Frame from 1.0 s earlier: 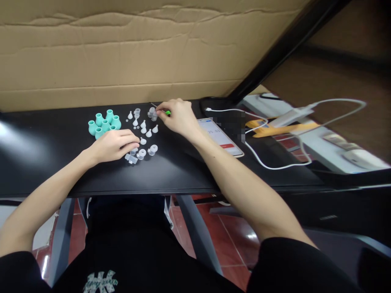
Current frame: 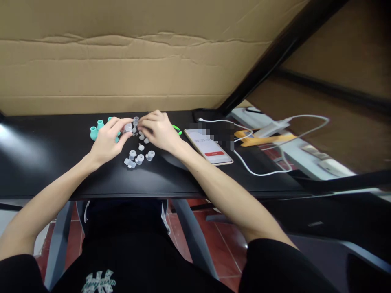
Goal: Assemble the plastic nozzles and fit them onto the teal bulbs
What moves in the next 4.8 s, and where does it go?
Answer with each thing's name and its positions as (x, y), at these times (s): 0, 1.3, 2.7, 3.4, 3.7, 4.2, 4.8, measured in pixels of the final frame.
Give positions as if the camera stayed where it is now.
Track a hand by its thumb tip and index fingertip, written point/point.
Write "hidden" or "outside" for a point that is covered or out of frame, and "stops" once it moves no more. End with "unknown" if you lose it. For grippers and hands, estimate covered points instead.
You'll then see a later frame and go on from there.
clear plastic nozzle housing: (128, 128) (125, 131) (126, 139) (131, 138) (132, 142) (131, 140) (123, 126)
left hand: (129, 132)/(132, 124) (130, 134)/(126, 133) (134, 142)/(129, 139) (134, 144)/(134, 135) (135, 148)/(133, 140) (133, 146)/(131, 137) (123, 129)/(126, 122)
right hand: (138, 128)/(135, 131) (137, 129)/(133, 132) (132, 138)/(129, 140) (133, 142)/(131, 138) (135, 146)/(131, 141) (135, 144)/(128, 138) (142, 123)/(135, 123)

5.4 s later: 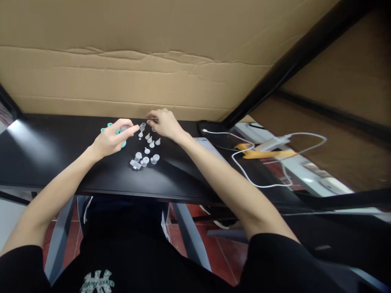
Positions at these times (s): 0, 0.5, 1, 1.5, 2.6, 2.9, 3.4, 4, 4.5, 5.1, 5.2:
clear plastic nozzle housing: (142, 126) (141, 119) (131, 134) (134, 135) (131, 135) (130, 135) (130, 137) (128, 136) (131, 133) (131, 136) (132, 137)
left hand: (128, 133)/(137, 130) (127, 130)/(133, 127) (131, 135)/(129, 136) (132, 136)/(134, 132) (133, 137)/(131, 133) (132, 137)/(130, 133) (132, 138)/(129, 136) (132, 137)/(133, 132) (131, 136)/(131, 129) (134, 141)/(133, 133) (134, 143)/(134, 134)
right hand: (148, 122)/(144, 120) (143, 119)/(144, 119) (140, 134)/(140, 138) (138, 136)/(139, 140) (137, 132)/(134, 135) (137, 131)/(134, 134) (136, 133)/(135, 138) (136, 135)/(131, 137) (132, 142)/(132, 131) (135, 141)/(132, 134) (135, 141)/(133, 135)

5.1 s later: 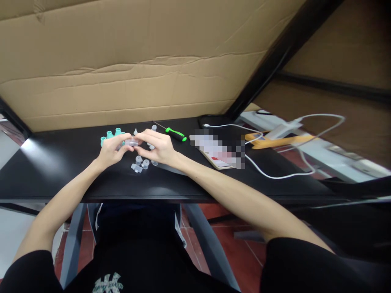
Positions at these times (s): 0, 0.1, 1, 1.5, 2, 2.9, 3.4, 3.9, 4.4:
clear plastic nozzle housing: (131, 143) (131, 144) (133, 144) (133, 144) (133, 146) (123, 129) (118, 136) (121, 138) hidden
clear plastic nozzle housing: (154, 128) (154, 128) (154, 128) (154, 128) (154, 128) (153, 128) (142, 129) (144, 124) (138, 132)
left hand: (134, 148)/(132, 139) (134, 149)/(133, 141) (133, 149)/(134, 141) (132, 149)/(133, 142) (134, 151)/(134, 144) (125, 129)/(124, 127) (118, 131)/(120, 135) (127, 128)/(124, 136) (134, 134)/(133, 137)
right hand: (134, 147)/(131, 142) (135, 148)/(132, 142) (135, 148)/(133, 143) (135, 149)/(133, 143) (136, 151)/(132, 146) (155, 130)/(153, 129) (143, 133)/(141, 130) (145, 127)/(145, 123) (137, 137)/(142, 135)

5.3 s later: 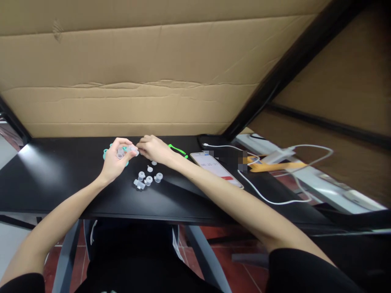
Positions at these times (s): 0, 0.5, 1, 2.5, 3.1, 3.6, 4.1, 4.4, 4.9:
clear plastic nozzle housing: (120, 152) (120, 153) (119, 153) hidden hidden hidden hidden (125, 164) (126, 162)
clear plastic nozzle housing: (134, 151) (133, 151) (131, 151) (136, 162) (135, 162) (136, 164) (138, 166) (138, 164) (141, 163)
left hand: (139, 151)/(130, 146) (138, 152)/(129, 147) (137, 151)/(129, 147) (140, 168)/(138, 162) (143, 171)/(137, 158) (145, 175)/(136, 161) (145, 179)/(135, 163) (143, 176)/(135, 162) (144, 170)/(138, 160)
right hand: (138, 149)/(137, 152) (136, 149)/(137, 152) (138, 141)/(138, 144) (138, 161)/(138, 165) (138, 161)/(138, 163) (138, 163)/(138, 164) (137, 172)/(137, 162) (138, 169)/(138, 162) (139, 166)/(140, 161)

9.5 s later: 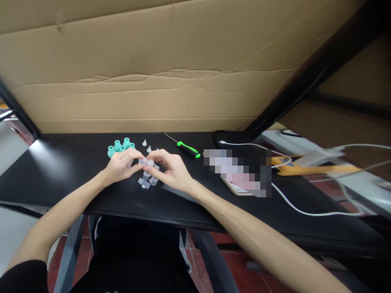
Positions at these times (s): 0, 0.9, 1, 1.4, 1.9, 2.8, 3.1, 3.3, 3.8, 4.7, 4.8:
clear plastic nozzle housing: (146, 163) (153, 151) (153, 151) (153, 148) (154, 148) (143, 157) stops
white cone nozzle tip: hidden (156, 168) (156, 168) (156, 168) (156, 168) (157, 157) (158, 154) (158, 152) (152, 150) (150, 155) (150, 156)
left hand: (147, 165)/(144, 161) (147, 167)/(141, 144) (146, 166)/(142, 143) (141, 156)/(143, 153) (142, 154)/(140, 150) (146, 160)/(147, 155) (147, 160)/(144, 154) (148, 160)/(142, 154) (148, 160)/(147, 157) stops
right hand: (143, 169)/(145, 163) (151, 152)/(150, 150) (151, 151)/(149, 150) (152, 151)/(152, 148) (153, 149)/(152, 147) (153, 167)/(154, 168) (157, 164)/(150, 162) (159, 152)/(148, 148) (152, 150)/(154, 147) (151, 153)/(147, 156) (151, 154)/(147, 158)

